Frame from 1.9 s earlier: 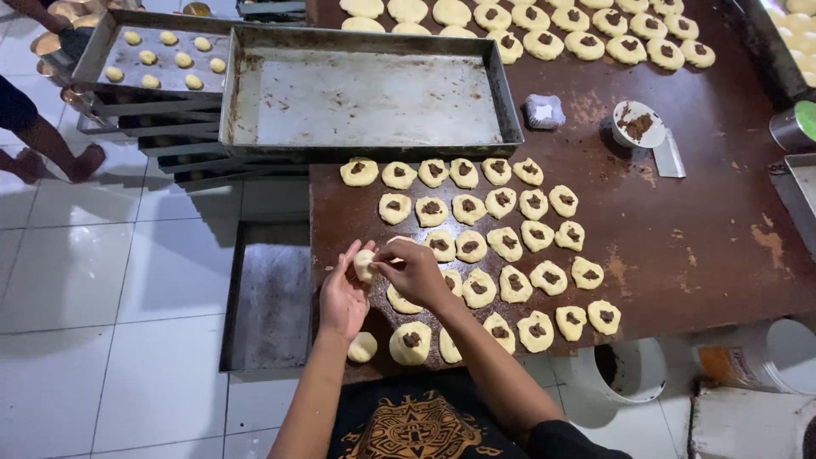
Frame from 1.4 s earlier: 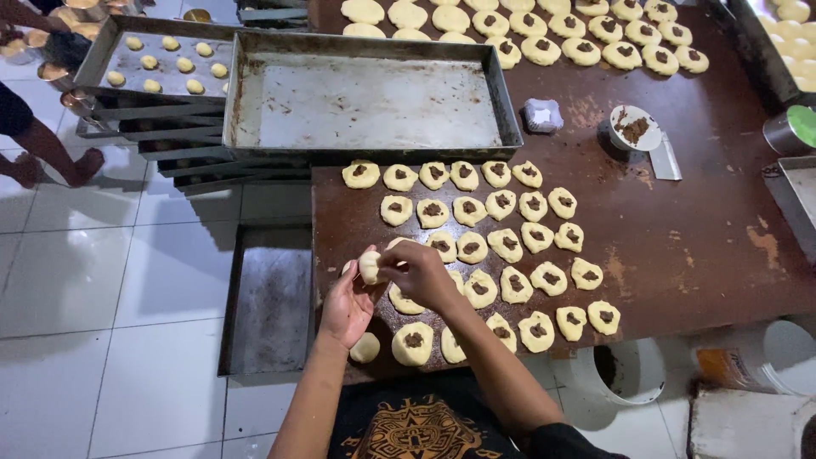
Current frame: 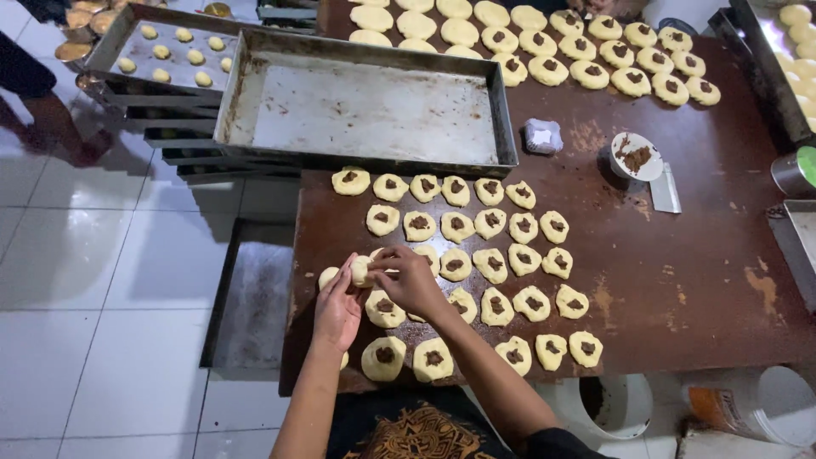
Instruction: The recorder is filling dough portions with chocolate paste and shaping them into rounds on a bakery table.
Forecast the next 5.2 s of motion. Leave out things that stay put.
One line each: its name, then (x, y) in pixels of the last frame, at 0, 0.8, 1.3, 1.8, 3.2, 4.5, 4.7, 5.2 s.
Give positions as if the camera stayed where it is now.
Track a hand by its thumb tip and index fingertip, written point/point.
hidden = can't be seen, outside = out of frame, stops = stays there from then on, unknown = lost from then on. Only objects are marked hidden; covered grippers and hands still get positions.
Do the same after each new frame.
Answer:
chocolate-filled dough portion: (361, 270) (330, 264) (327, 229) (323, 227) (333, 244) stops
chocolate-filled dough portion: (351, 181) (351, 181) (351, 181) (351, 181) (359, 180) (419, 271) (431, 262) (423, 268)
left hand: (344, 269)/(357, 254) (325, 259)/(344, 248) (330, 242)/(326, 225) (313, 241)/(315, 232) (310, 262)/(308, 247) (394, 277)/(401, 256) (414, 282)/(412, 258) (401, 271)/(405, 251)
right hand: (373, 275)/(369, 268) (354, 268)/(350, 262) (352, 246)/(346, 222) (327, 251)/(330, 229) (351, 179)/(362, 170) (425, 287)/(420, 269) (436, 274)/(435, 247) (429, 260)/(433, 252)

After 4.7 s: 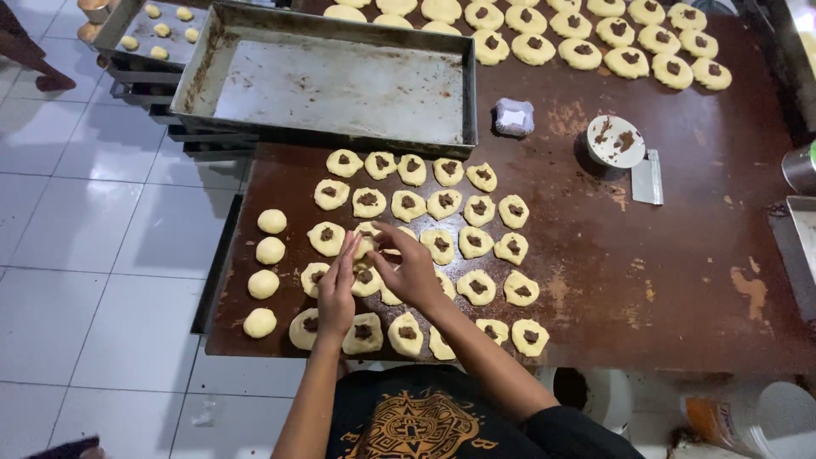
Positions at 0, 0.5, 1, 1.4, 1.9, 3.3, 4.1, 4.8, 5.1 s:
chocolate-filled dough portion: (365, 240) (358, 246) (346, 241) (331, 248) (361, 249) (358, 265) (355, 258) (342, 261) (347, 262)
left hand: (345, 259)/(353, 236) (338, 248)/(351, 229) (316, 241)/(339, 224) (309, 240)/(331, 227) (320, 248)/(354, 240) (328, 255)/(356, 241) (331, 252)/(351, 237) (320, 256)/(339, 252) (331, 253)/(350, 246)
right hand: (370, 253)/(372, 225) (363, 238)/(369, 231) (345, 249)/(355, 219) (356, 260)/(343, 246) (364, 265)/(362, 244) (365, 271)/(368, 263) (368, 261)/(369, 254) (361, 270)/(355, 259) (360, 271)/(356, 262)

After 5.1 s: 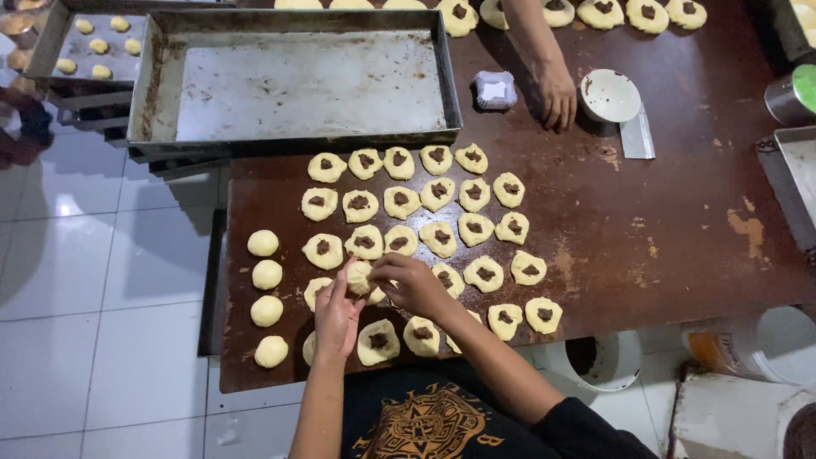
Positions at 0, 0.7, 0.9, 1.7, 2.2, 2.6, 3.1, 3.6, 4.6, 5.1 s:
chocolate-filled dough portion: (358, 277) (289, 226) (290, 221) (277, 217) stops
chocolate-filled dough portion: (310, 348) (310, 348) (310, 348) (310, 348) (345, 351) (344, 350) (337, 317) (341, 310) (372, 328) (373, 336)
left hand: (341, 271)/(357, 258) (303, 231)/(295, 212) (305, 229)/(293, 206) (282, 238)/(268, 211) (344, 338)/(342, 325) (342, 346)/(337, 323) (339, 308)/(344, 295) (337, 296)/(347, 278) (360, 305)/(355, 289) (357, 303)/(366, 276)
right hand: (374, 284)/(370, 277) (355, 258)/(356, 248) (357, 253)/(361, 245) (359, 319)/(367, 310) (353, 345)/(356, 328) (348, 348)/(351, 329) (356, 304)/(354, 291) (362, 290)/(364, 281) (381, 334)/(385, 323) (392, 317)/(380, 299)

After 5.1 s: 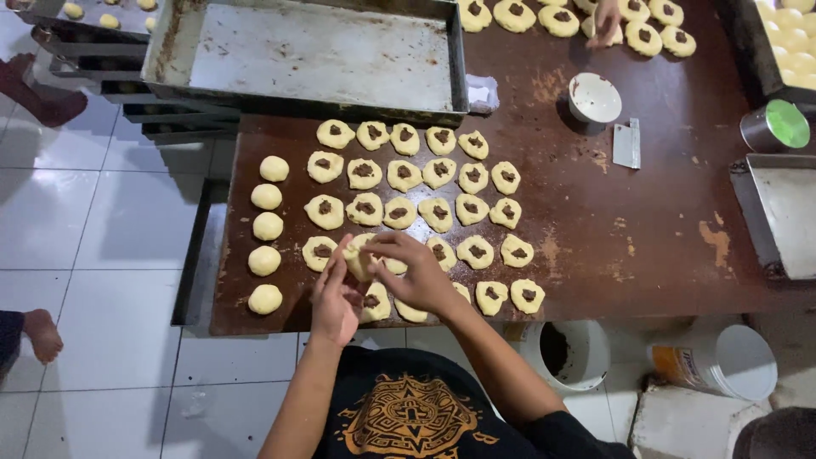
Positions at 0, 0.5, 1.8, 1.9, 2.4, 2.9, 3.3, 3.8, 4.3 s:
chocolate-filled dough portion: (357, 260) (347, 263) (348, 253) (347, 251) (360, 263) (366, 270) (359, 268) (354, 258) (341, 283)
left hand: (339, 257)/(350, 236) (325, 258)/(353, 240) (322, 248)/(341, 228) (316, 253)/(342, 238) (330, 258)/(357, 237) (346, 264)/(360, 244) (340, 261)/(354, 238) (324, 257)/(348, 243) (321, 277)/(335, 265)
right hand: (372, 270)/(363, 250) (353, 263)/(347, 237) (361, 255)/(361, 249) (360, 262)/(356, 248) (372, 271)/(374, 263) (378, 271)/(377, 265) (368, 280)/(367, 275) (360, 268)/(359, 259) (350, 287)/(350, 280)

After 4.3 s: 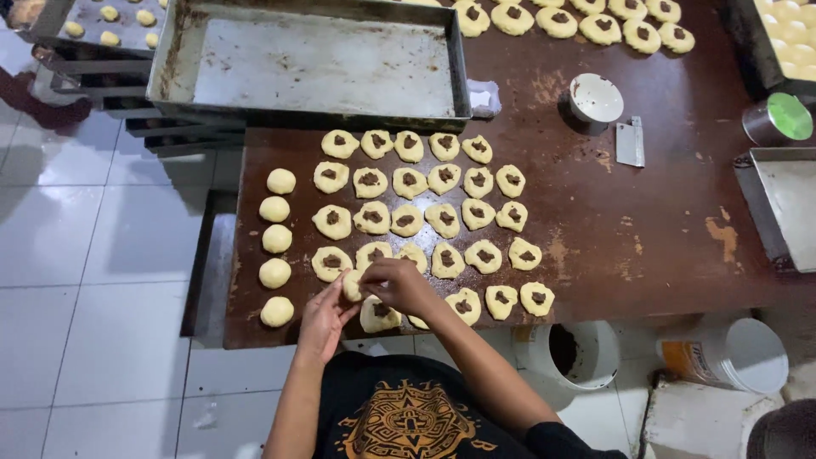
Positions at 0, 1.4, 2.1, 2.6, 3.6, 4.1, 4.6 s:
chocolate-filled dough portion: (354, 286) (347, 308) stops
chocolate-filled dough portion: (331, 264) (345, 265) (331, 255) (345, 246) (385, 262) (378, 266) (352, 270)
left hand: (334, 280)/(347, 268) (361, 331)/(345, 301) (336, 256)/(344, 252) (328, 251)/(353, 245) (351, 278)/(366, 266) (350, 275)/(362, 259) (350, 268)/(349, 254)
right hand: (364, 289)/(363, 283) (345, 269)/(356, 260) (351, 260)/(355, 251) (360, 264)/(363, 254) (389, 279)/(383, 261) (388, 279)/(381, 265) (364, 279)/(363, 271)

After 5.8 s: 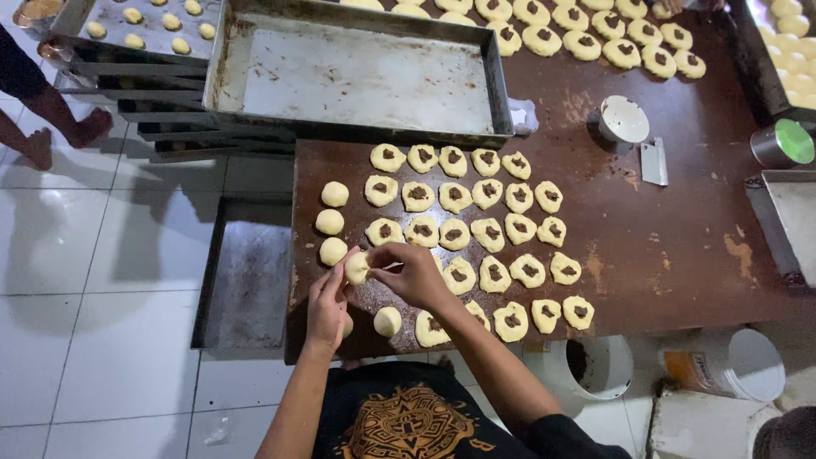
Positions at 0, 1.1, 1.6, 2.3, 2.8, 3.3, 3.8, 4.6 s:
chocolate-filled dough portion: (358, 268) (395, 272) (395, 279) (390, 271) (383, 265) stops
chocolate-filled dough portion: (384, 233) (384, 233) (384, 233) (380, 235) (385, 239) (405, 238) (407, 247) (415, 251)
left hand: (336, 264)/(355, 248) (363, 271)/(369, 262) (379, 279)/(372, 267) (393, 287)/(376, 259) (363, 251)/(369, 250) (387, 249)/(392, 232) (383, 251)/(397, 238) (388, 256)/(404, 241)
right hand: (368, 273)/(368, 263) (398, 271)/(391, 266) (399, 281)/(393, 276) (377, 234)/(380, 228) (388, 239)/(394, 225) (405, 237)/(404, 235) (418, 271)/(415, 260) (427, 258)/(419, 250)

